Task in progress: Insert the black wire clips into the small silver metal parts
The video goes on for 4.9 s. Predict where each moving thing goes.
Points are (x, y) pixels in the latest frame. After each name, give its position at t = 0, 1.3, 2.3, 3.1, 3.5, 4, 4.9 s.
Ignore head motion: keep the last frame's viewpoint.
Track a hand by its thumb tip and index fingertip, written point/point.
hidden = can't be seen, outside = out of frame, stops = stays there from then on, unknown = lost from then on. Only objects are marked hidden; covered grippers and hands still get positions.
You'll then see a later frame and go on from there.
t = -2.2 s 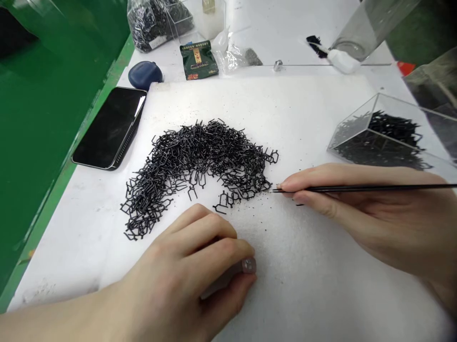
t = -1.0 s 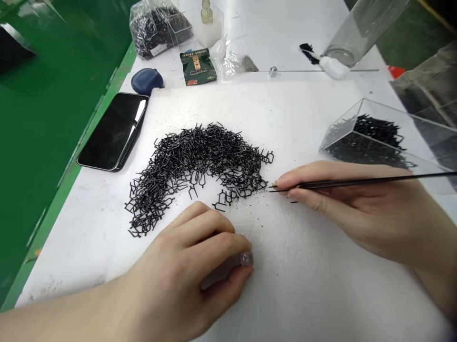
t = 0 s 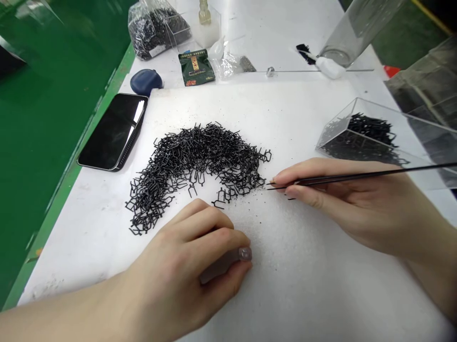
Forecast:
black tweezers: (363, 176) (369, 174) (366, 174) (354, 176) (350, 178) (351, 175) (322, 241)
small silver metal part: (244, 254) (245, 253) (244, 253) (245, 253) (245, 253) (246, 250) (248, 244)
black forked wire clip: (295, 196) (295, 196) (295, 196) (295, 196) (295, 196) (295, 196) (264, 243)
left hand: (238, 251)/(253, 254) (236, 251)/(252, 251) (237, 251)/(251, 253) (239, 250)/(251, 254) (240, 252)/(252, 254) (240, 244)/(251, 248) (246, 244)/(250, 243)
right hand: (281, 190)/(274, 184) (285, 191)/(277, 186) (284, 192)/(275, 186) (283, 188)/(275, 182) (282, 191)/(276, 181) (287, 188)/(283, 186) (279, 252)/(266, 258)

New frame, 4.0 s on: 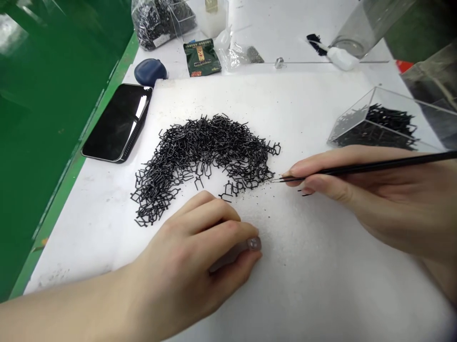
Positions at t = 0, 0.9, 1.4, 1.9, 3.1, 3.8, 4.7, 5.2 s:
black tweezers: (371, 166) (338, 235) (335, 230) (333, 228) (354, 175) (351, 175) (341, 215) (333, 229)
black forked wire clip: (307, 192) (272, 237) (275, 237) (274, 235) (274, 231) (274, 231) (274, 234) (274, 236)
right hand: (298, 181)/(295, 178) (289, 246)/(276, 251) (291, 246)/(276, 245) (294, 250)/(277, 244) (291, 183)/(285, 183) (287, 185)/(280, 180) (297, 234)/(284, 233) (290, 243)/(275, 243)

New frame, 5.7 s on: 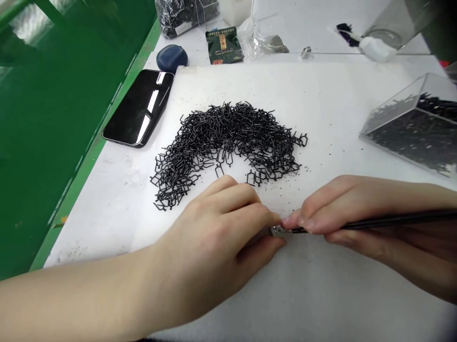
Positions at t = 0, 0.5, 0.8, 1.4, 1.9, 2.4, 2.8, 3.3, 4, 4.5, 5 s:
black tweezers: (376, 222) (376, 219) (374, 217) (374, 205) (378, 207) (372, 208) (370, 214) (372, 213) (371, 212) stops
right hand: (322, 236)/(309, 236) (327, 244)/(310, 235) (329, 238)/(313, 234) (326, 229)/(311, 223) (329, 234)/(313, 227) (329, 230)/(315, 223) (325, 242)/(309, 229) (325, 231)/(311, 227) (323, 230)/(310, 226) (320, 227)/(306, 227) (324, 225)/(310, 227)

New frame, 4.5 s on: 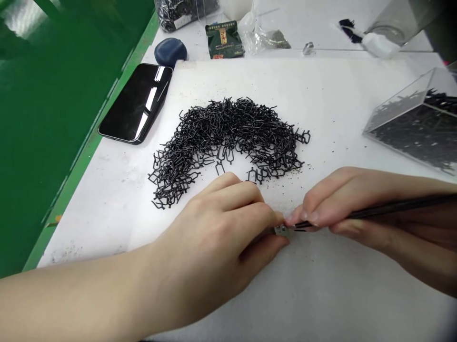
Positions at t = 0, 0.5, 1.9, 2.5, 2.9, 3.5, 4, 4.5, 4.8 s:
black tweezers: (378, 209) (377, 210) (375, 213) (387, 210) outside (448, 274) (448, 274) hidden hidden
small silver metal part: (281, 229) (281, 229) (279, 229) (281, 229) (277, 225) (277, 228) (272, 214) (283, 211) (288, 205)
black forked wire clip: (303, 227) (303, 227) (301, 228) (303, 227) (303, 225) (301, 226) (362, 183) (344, 195) (336, 210)
left hand: (278, 227)/(275, 235) (276, 225)/(276, 230) (274, 222)/(272, 230) (276, 225)/(275, 230) (271, 225)/(277, 227) (270, 226)/(279, 225) (286, 233)/(296, 215) (303, 229)/(293, 193) (311, 222)/(297, 196)
right hand: (323, 225)/(310, 225) (327, 223)/(314, 225) (329, 231)/(317, 231) (333, 225)/(327, 223) (455, 223)/(411, 213) (305, 221)/(301, 232) (336, 191)/(371, 181) unknown

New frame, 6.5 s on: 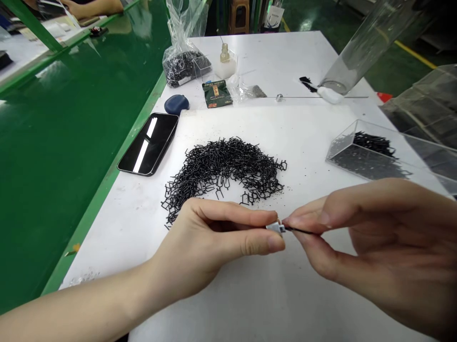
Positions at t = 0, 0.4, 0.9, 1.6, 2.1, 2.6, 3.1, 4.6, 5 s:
small silver metal part: (276, 228) (281, 236) (281, 235) (280, 234) (280, 232) (278, 227) (271, 239) (287, 246) (270, 243)
black forked wire clip: (300, 231) (304, 240) (303, 240) (305, 238) (305, 235) (303, 230) (327, 205) (337, 196) (421, 121)
left hand: (293, 246)/(283, 219) (297, 259)/(291, 230) (297, 259)/(292, 229) (297, 257)/(287, 226) (296, 252)/(286, 222) (295, 247)/(284, 221) (284, 250)/(299, 251) (253, 248)/(295, 189) (259, 248)/(290, 238)
right hand: (297, 231)/(318, 224) (303, 237)/(321, 237) (303, 239)/(318, 252) (305, 238)/(324, 248) (306, 234)/(323, 239) (300, 232)/(318, 235) (313, 214)/(367, 195) (331, 204)/(358, 192) (412, 127)/(416, 125)

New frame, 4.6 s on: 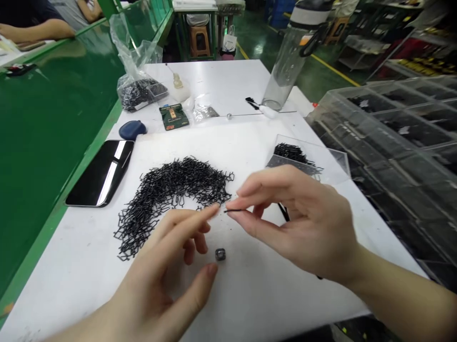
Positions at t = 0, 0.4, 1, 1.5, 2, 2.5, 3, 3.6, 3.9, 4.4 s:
black tweezers: (294, 231) (294, 231) (299, 238) (298, 127) (288, 179) (278, 185) (279, 183) (277, 185) stops
black forked wire clip: (235, 210) (306, 140) hidden hidden hidden hidden hidden hidden hidden hidden
left hand: (201, 262)/(219, 206) (212, 260)/(236, 245) (217, 254)/(222, 252) (216, 258)/(227, 256) stops
right hand: (244, 214)/(241, 207) (306, 143)/(306, 142) (284, 214)/(271, 197) (264, 161)/(249, 184) (246, 198)/(241, 193) stops

